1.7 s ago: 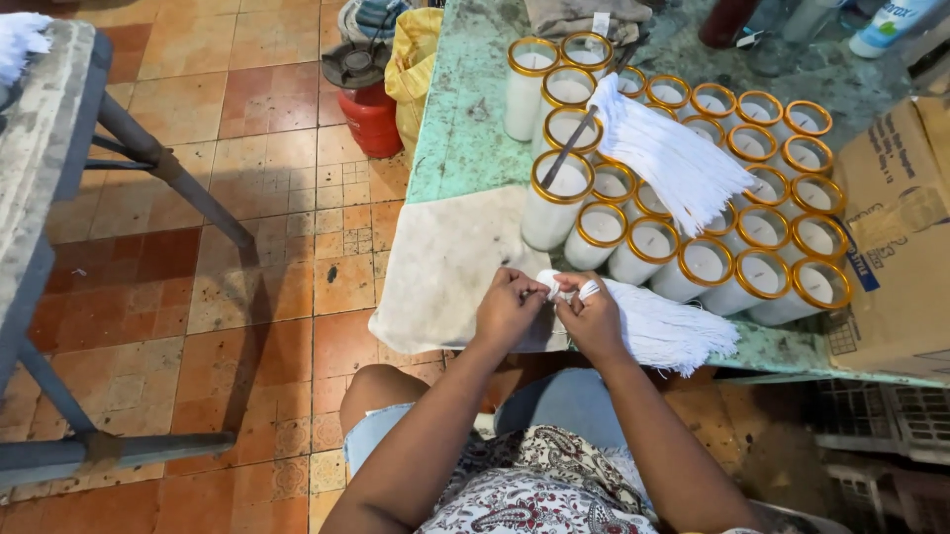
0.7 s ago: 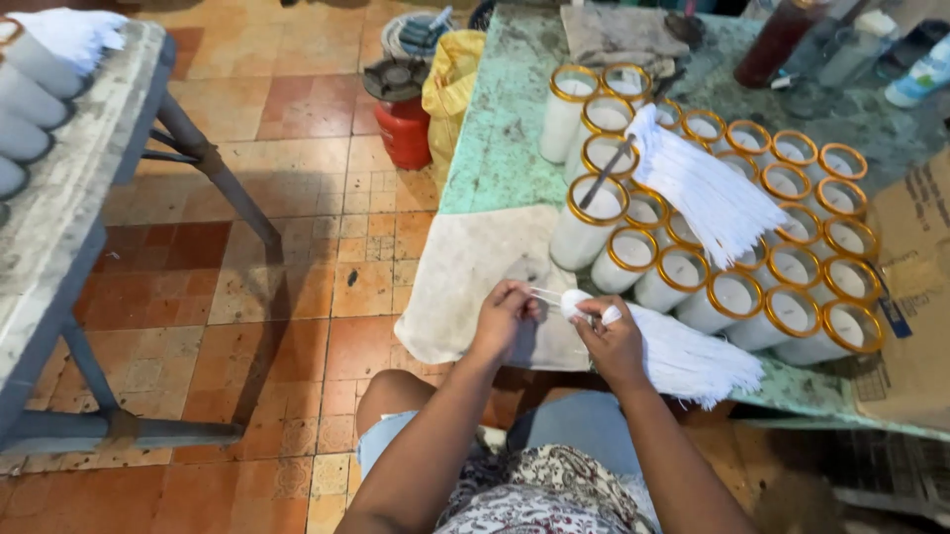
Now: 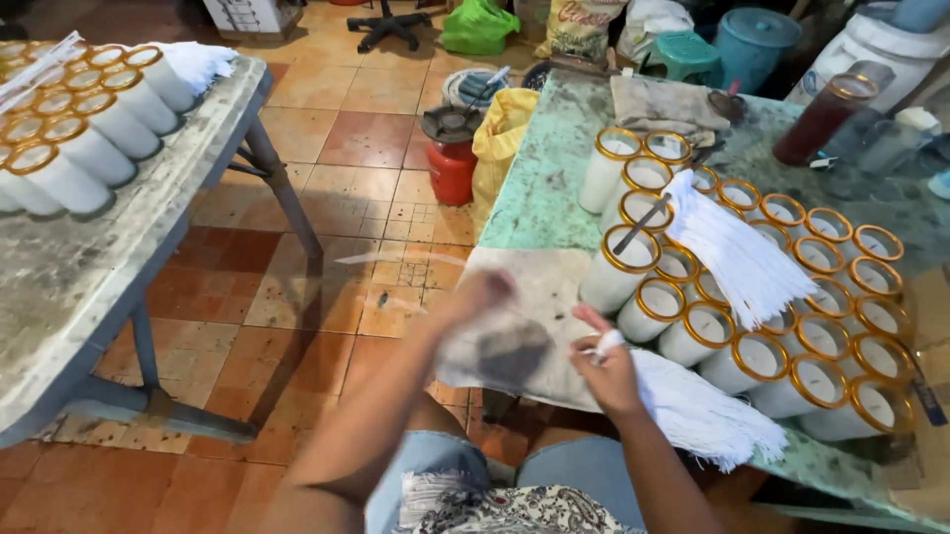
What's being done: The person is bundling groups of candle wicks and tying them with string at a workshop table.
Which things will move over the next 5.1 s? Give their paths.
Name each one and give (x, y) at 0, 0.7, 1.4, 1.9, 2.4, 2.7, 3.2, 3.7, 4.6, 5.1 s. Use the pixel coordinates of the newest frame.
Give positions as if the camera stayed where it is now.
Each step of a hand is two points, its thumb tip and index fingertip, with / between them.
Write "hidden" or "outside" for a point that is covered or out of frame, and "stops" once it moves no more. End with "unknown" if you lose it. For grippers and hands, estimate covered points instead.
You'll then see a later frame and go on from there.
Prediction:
thin bunch of white wick strings: (609, 343) (633, 367) (658, 375) (656, 380) (644, 379) (627, 373) (587, 340) (586, 339) (600, 331) (602, 323)
left hand: (503, 289)/(509, 291) (487, 271)/(494, 267) (504, 308)/(504, 307) (516, 290)/(506, 288) (458, 291)/(462, 291) (442, 300)/(450, 295) (559, 332)/(563, 317) (555, 327)/(553, 328) (560, 323)/(557, 318) (556, 322)/(556, 319)
right hand: (570, 351)/(586, 306) (657, 338)/(650, 335) (674, 359)/(671, 352) (668, 362)/(665, 360) (640, 350)/(632, 344) (623, 344)/(619, 335) (563, 341)/(560, 338) (572, 333)/(567, 325) (571, 325)/(570, 328) (564, 321)/(570, 317)

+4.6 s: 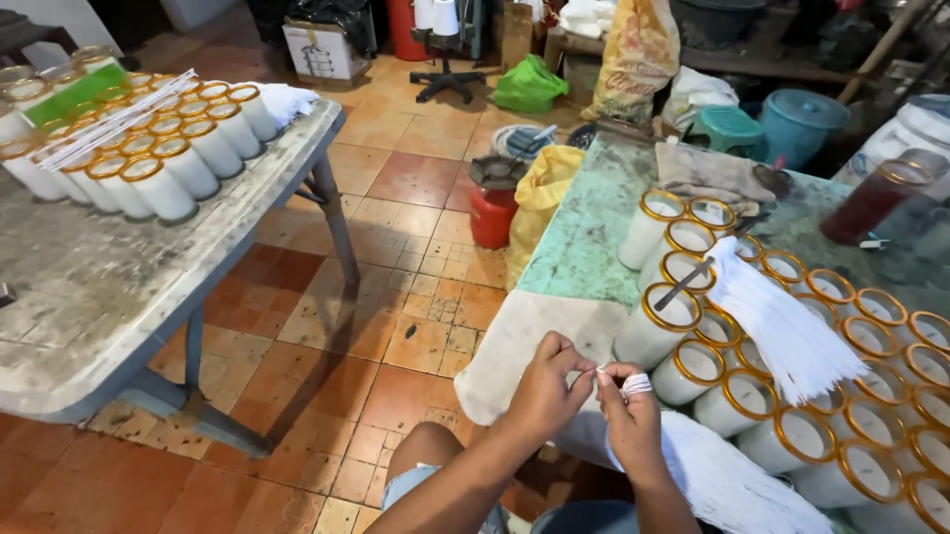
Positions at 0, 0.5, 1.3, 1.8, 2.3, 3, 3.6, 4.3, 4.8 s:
large knotted bundle of white wicks: (720, 478) (720, 478) (720, 478) (720, 478) (720, 478) (743, 465) (745, 470) (724, 465) (724, 465)
thin bunch of white wick strings: (634, 384) (636, 377) (604, 397) (646, 382) (790, 421) (685, 421) (683, 427) (619, 401) (662, 398)
left hand: (594, 372)/(591, 366) (589, 370)/(589, 367) (589, 363)/(589, 362) (605, 393)/(605, 392) (600, 406)/(605, 403) (615, 402)/(621, 401) (603, 380)/(604, 375) (584, 387)/(591, 385) (620, 390)/(632, 379)
right hand: (604, 376)/(602, 378) (597, 370)/(603, 367) (604, 384)/(588, 371) (637, 375)/(625, 344) (728, 403)/(738, 391) (647, 425)/(654, 411) (643, 427)/(651, 416) (583, 407)/(594, 373) (632, 389)/(628, 411)

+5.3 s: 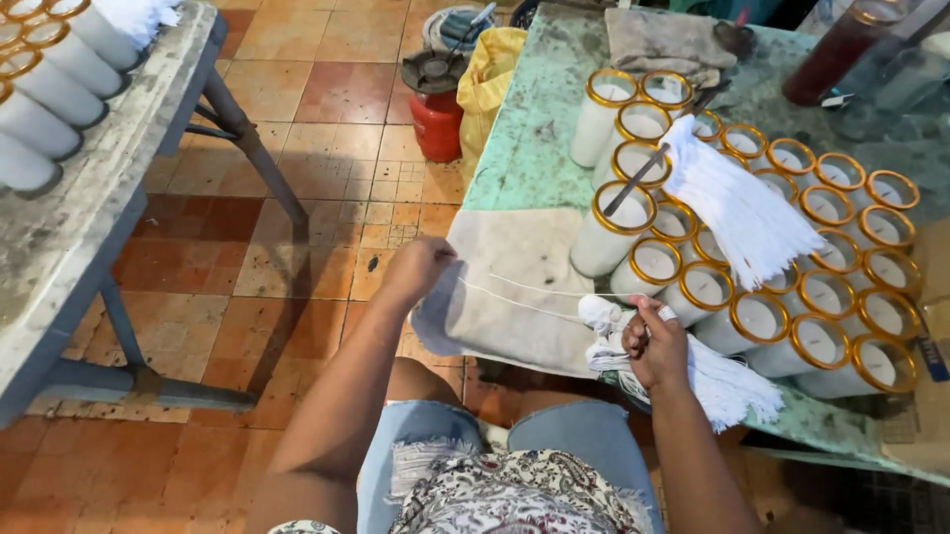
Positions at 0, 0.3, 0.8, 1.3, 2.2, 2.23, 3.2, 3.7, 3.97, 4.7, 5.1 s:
thin bunch of white wick strings: (650, 319) (650, 323) (639, 322) (640, 320) (675, 324) (676, 324) (568, 308) (542, 335) (544, 341) (576, 290) (588, 293)
left hand: (455, 261)/(455, 257) (489, 275)/(489, 271) (457, 273)/(458, 268) (460, 280)/(462, 278) (445, 273)/(442, 269) (445, 274)/(442, 269) (527, 302)/(522, 303) (539, 312)/(535, 303) (547, 305)/(547, 309) (537, 294)/(538, 292) (540, 292)/(540, 288)
right hand: (640, 298)/(632, 297) (642, 299)/(633, 299) (624, 309)/(621, 314) (623, 306)/(615, 312) (656, 307)/(651, 309) (657, 306)/(655, 306) (536, 302)/(530, 295) (544, 301)/(533, 295) (549, 301)/(527, 278) (547, 290)/(548, 286) (550, 286)/(549, 283)

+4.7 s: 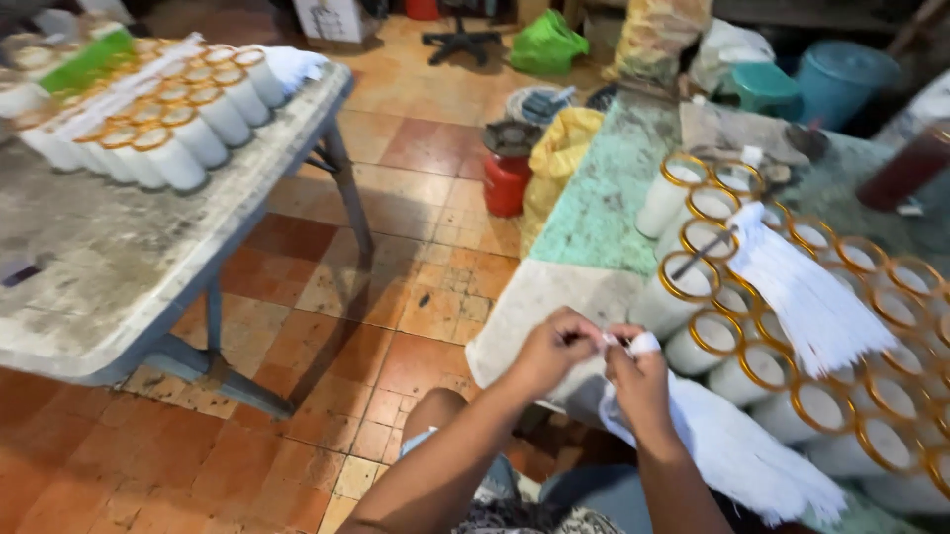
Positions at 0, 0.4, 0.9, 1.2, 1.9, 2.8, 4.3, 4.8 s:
large knotted bundle of white wicks: (727, 449) (727, 449) (727, 449) (727, 449) (727, 449) (765, 430) (741, 443) (741, 443)
thin bunch of white wick strings: (638, 344) (651, 348) (631, 362) (665, 369) (726, 394) (694, 399) (650, 373) (678, 394)
left hand: (599, 342)/(601, 340) (604, 340)/(603, 337) (619, 336)/(618, 330) (637, 362)/(640, 357) (630, 377)/(634, 375) (639, 378)/(631, 377) (620, 374)/(622, 368) (575, 356)/(579, 357)
right hand: (608, 341)/(609, 338) (613, 336)/(613, 333) (647, 329)/(630, 327) (634, 373)/(677, 318) (682, 383)/(683, 376) (650, 395)/(661, 373) (617, 370)/(615, 358) (682, 357)/(685, 368)

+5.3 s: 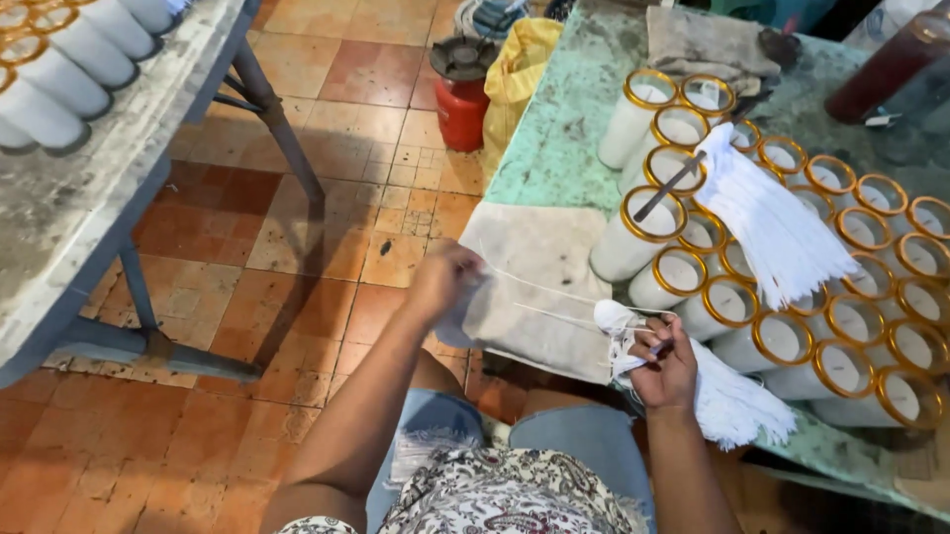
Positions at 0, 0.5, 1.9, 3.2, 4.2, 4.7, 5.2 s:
thin bunch of white wick strings: (647, 344) (651, 353) (641, 350) (550, 361) (599, 320) (620, 316) (590, 327)
left hand: (474, 271)/(479, 265) (504, 310)/(503, 305) (445, 249)/(439, 246) (570, 336)/(571, 337) (561, 315)/(552, 308) (573, 300)/(573, 297) (577, 298)/(578, 290)
right hand: (678, 322)/(671, 318) (695, 327)/(689, 324) (646, 319)/(645, 312) (553, 328)/(543, 311) (574, 311)/(569, 314) (584, 300)/(581, 292) (614, 298)/(602, 294)

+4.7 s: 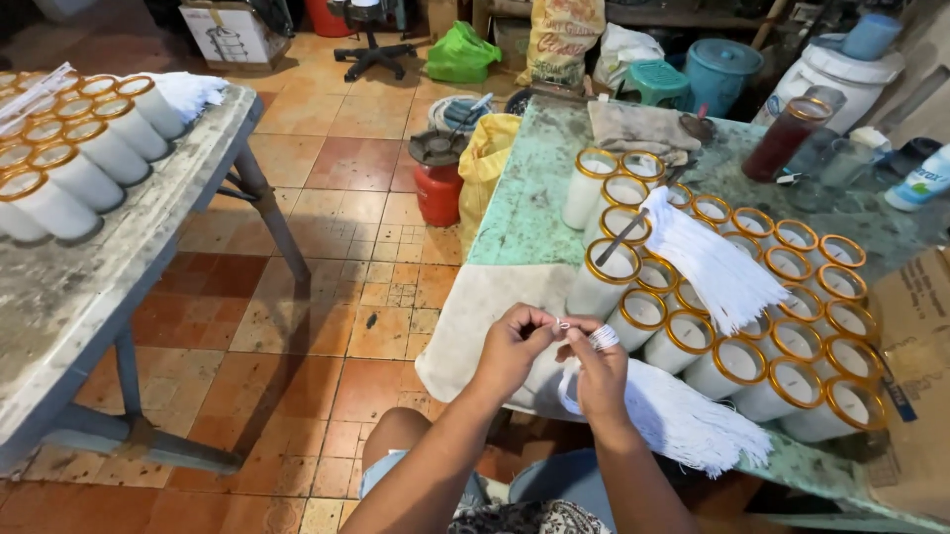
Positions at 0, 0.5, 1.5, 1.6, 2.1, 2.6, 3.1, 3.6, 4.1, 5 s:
large knotted bundle of white wicks: (680, 412) (680, 412) (680, 412) (686, 401) (681, 401) (685, 399) (689, 400) (694, 407) stops
thin bunch of white wick strings: (600, 338) (575, 349) (663, 365) (644, 370) (629, 365) (635, 367) (640, 368) (641, 371) (647, 375) (602, 344)
left hand: (558, 328)/(557, 326) (561, 325)/(561, 318) (576, 369)/(583, 366) (575, 369)/(582, 364) (579, 364)/(585, 361) (582, 361)/(581, 361) (580, 362)/(587, 360) (588, 365)/(589, 363) (483, 298)/(491, 300) (580, 324)/(584, 318)
right hand: (567, 328)/(564, 322) (592, 321)/(582, 318) (628, 371)/(630, 365) (609, 376)/(611, 368) (594, 376)/(601, 365) (600, 372)/(605, 366) (605, 371)/(608, 363) (609, 373)/(612, 359) (609, 377)/(620, 359) (568, 344)/(567, 340)

